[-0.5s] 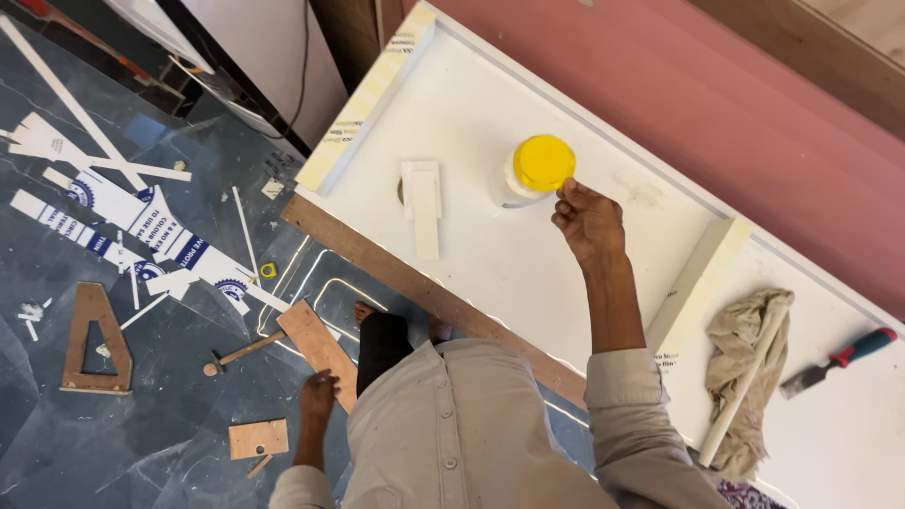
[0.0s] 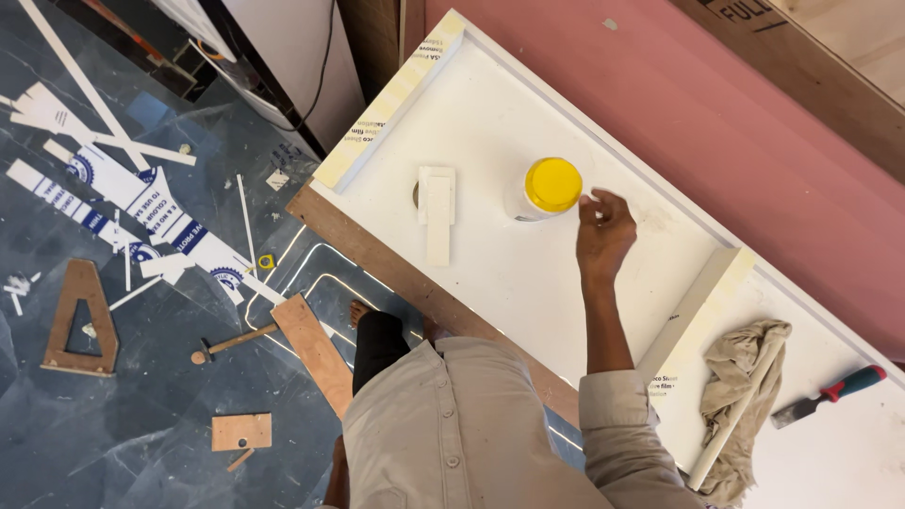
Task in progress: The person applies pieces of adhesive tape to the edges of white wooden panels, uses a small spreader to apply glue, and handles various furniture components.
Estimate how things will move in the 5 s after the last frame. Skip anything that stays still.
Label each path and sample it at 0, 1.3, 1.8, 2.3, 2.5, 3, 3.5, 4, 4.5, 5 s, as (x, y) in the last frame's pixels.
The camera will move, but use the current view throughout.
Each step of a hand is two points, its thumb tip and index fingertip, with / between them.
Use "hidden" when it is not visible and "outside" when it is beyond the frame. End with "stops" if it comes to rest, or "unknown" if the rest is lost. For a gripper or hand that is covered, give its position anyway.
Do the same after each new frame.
white glue jar with yellow lid: (542, 191) (623, 229) (607, 209) hidden hidden hidden hidden hidden hidden hidden
wide white laminate strip with blue print on one side: (158, 215) (158, 215) (158, 215) (158, 215) (158, 215) (158, 215) (158, 215) (158, 215) outside outside
left hand: (366, 416)/(370, 418) (356, 431)/(353, 440) (335, 414)/(344, 419) (279, 285)/(296, 285) (223, 214)/(253, 222) (131, 203)/(145, 205) (193, 257)/(197, 262) (112, 215)/(106, 219) (2, 181)/outside (70, 195)/(60, 185)
right hand: (581, 196)/(594, 192) (637, 245)/(635, 183) (601, 226)/(605, 192) (281, 228)/(297, 176) (163, 246)/(170, 178) (70, 184)/(109, 150) (213, 164)/(231, 147) (234, 229)/(251, 201) (241, 235)/(256, 214) (219, 245)/(238, 220)

